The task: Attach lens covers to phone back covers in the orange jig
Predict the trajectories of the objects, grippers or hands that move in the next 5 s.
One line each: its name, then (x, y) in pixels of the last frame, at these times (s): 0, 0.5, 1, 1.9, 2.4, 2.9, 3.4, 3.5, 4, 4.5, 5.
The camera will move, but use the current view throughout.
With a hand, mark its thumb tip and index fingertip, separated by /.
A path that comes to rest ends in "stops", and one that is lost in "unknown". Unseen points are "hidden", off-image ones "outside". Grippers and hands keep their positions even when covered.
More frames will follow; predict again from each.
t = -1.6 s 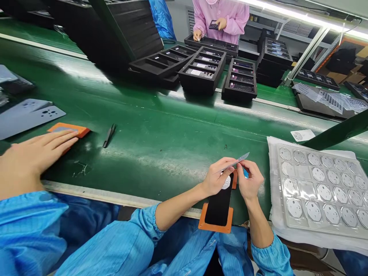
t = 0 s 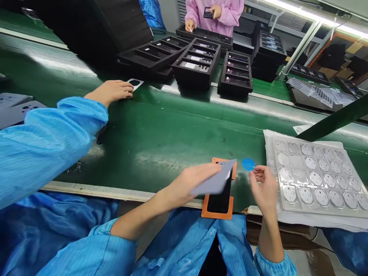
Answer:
white phone back cover: (215, 179) (223, 188) (221, 191) (257, 177) (256, 178) (256, 176) (255, 166) (251, 149) (262, 120) stops
round lens cover: hidden hidden hidden hidden hidden hidden (233, 169) (231, 155) hidden hidden hidden
left hand: (211, 181)/(222, 170) (214, 187)/(223, 180) (212, 191)/(219, 180) (226, 181)/(225, 162) (243, 184)/(246, 184) (238, 180)/(242, 181) (230, 169)/(226, 172) (227, 163)/(223, 160) (222, 179)/(225, 165) (222, 179)/(224, 165) (222, 170)/(227, 162)
right hand: (252, 173)/(252, 169) (235, 187)/(224, 179) (233, 190)/(224, 180) (255, 181)/(256, 173) (254, 178)/(255, 177) (251, 178)/(252, 175) (236, 171)/(242, 164) (236, 154)/(242, 147) (242, 160)/(241, 155) (304, 151)/(308, 148) (282, 152)/(281, 142)

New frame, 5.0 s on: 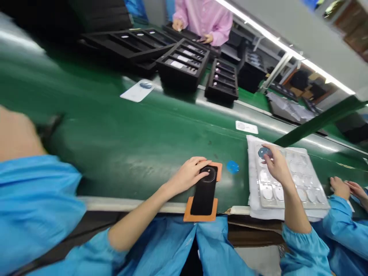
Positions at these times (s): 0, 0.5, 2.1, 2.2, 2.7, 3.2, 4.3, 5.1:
white phone back cover: (137, 90) (137, 90) (172, 90) (189, 93) (252, 159) (226, 145) (236, 136) (204, 138)
round lens cover: (265, 153) (209, 176) stops
left hand: (208, 173)/(212, 165) (202, 167)/(208, 162) (175, 95)/(169, 92) (178, 95)/(174, 94) (217, 154)/(210, 161) (218, 157)/(210, 166) (217, 158)/(223, 152) (192, 140)/(195, 137)
right hand: (263, 156)/(262, 147) (209, 184)/(206, 176) (208, 178)/(205, 172) (211, 176)/(209, 168) (210, 164)/(212, 171) (210, 161)/(209, 169) (223, 155)/(221, 155) (239, 165)/(237, 167)

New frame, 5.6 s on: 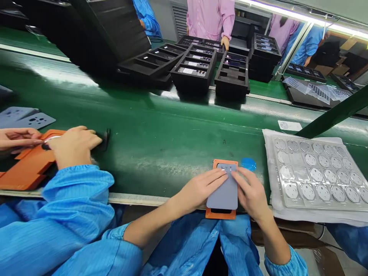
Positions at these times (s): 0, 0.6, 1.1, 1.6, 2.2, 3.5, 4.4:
left hand: (216, 187)/(227, 177) (215, 185)/(222, 179) (216, 188)/(222, 177) (214, 190)/(221, 180) (214, 191)/(224, 179) (230, 168)/(230, 165) (232, 175)/(229, 166)
right hand: (240, 182)/(234, 174) (235, 186)/(227, 179) (235, 189)/(227, 175) (234, 193)/(227, 179) (235, 194)/(226, 179) (235, 197)/(228, 180) (235, 203)/(227, 183)

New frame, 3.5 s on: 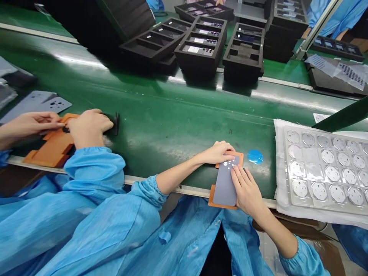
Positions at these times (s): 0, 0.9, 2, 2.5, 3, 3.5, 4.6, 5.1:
white phone back cover: (227, 182) (227, 182) (236, 183) (210, 163) (230, 161) (227, 159) stops
round lens cover: hidden hidden hidden hidden (244, 168) (239, 161) stops
left hand: (234, 159)/(234, 156) (236, 166)/(234, 157) (226, 173)/(232, 158) (225, 178)/(219, 173) (217, 161)/(213, 156) (215, 158)/(206, 159) stops
right hand: (238, 188)/(231, 171) (237, 194)/(231, 174) (243, 185)/(235, 177) (232, 180)/(230, 179) (245, 165)/(246, 163) (240, 157)/(243, 154) (237, 158)/(246, 157) (239, 158)/(246, 157)

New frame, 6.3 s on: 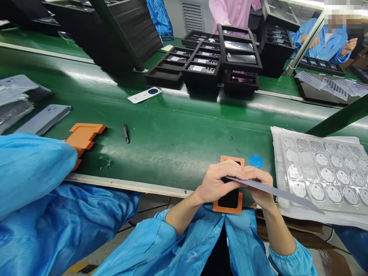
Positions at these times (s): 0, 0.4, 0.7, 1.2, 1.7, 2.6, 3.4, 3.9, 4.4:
white phone back cover: (270, 192) (254, 188) (252, 171) (250, 169) (250, 167) (254, 180) (263, 107) stops
left hand: (247, 184)/(249, 183) (248, 188)/(247, 186) (240, 163)/(236, 165) (240, 163)/(240, 161) (240, 163)/(239, 161) (253, 182)/(254, 183) (237, 163)/(235, 157) (237, 161)/(235, 158) (233, 157)/(232, 154)
right hand: (242, 183)/(240, 184) (241, 186)/(240, 187) (256, 177)/(257, 175) (254, 176)/(255, 175) (254, 176)/(254, 174) (248, 180)/(248, 175) (233, 148)/(235, 144) (323, 157)/(323, 155) (326, 160)/(329, 154)

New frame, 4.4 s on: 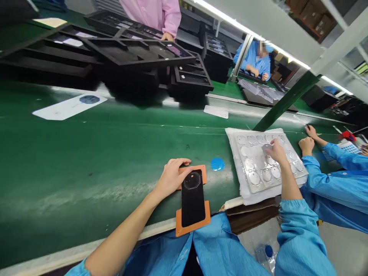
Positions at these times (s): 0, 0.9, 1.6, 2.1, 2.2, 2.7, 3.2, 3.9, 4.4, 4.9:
white phone back cover: (70, 107) (70, 107) (89, 102) (107, 97) (126, 88) (215, 176) (210, 187) (193, 161) (200, 161) (199, 168)
round lens cover: (267, 149) (189, 179) (190, 181) (191, 180) (193, 180) (195, 183) stops
left hand: (193, 166)/(192, 163) (192, 172)/(192, 167) (122, 114)/(111, 105) (109, 93)/(101, 94) (119, 88)/(108, 90) (201, 169)/(201, 164) (201, 179)/(197, 186) (191, 159)/(194, 157) unknown
right hand: (269, 149)/(270, 144) (199, 188)/(192, 181) (189, 183)/(185, 173) (189, 183)/(184, 175) (189, 183)/(185, 174) (194, 176)/(194, 181) (190, 193)/(194, 192) (209, 163)/(206, 159) (207, 158)/(203, 160) (207, 159)/(203, 161)

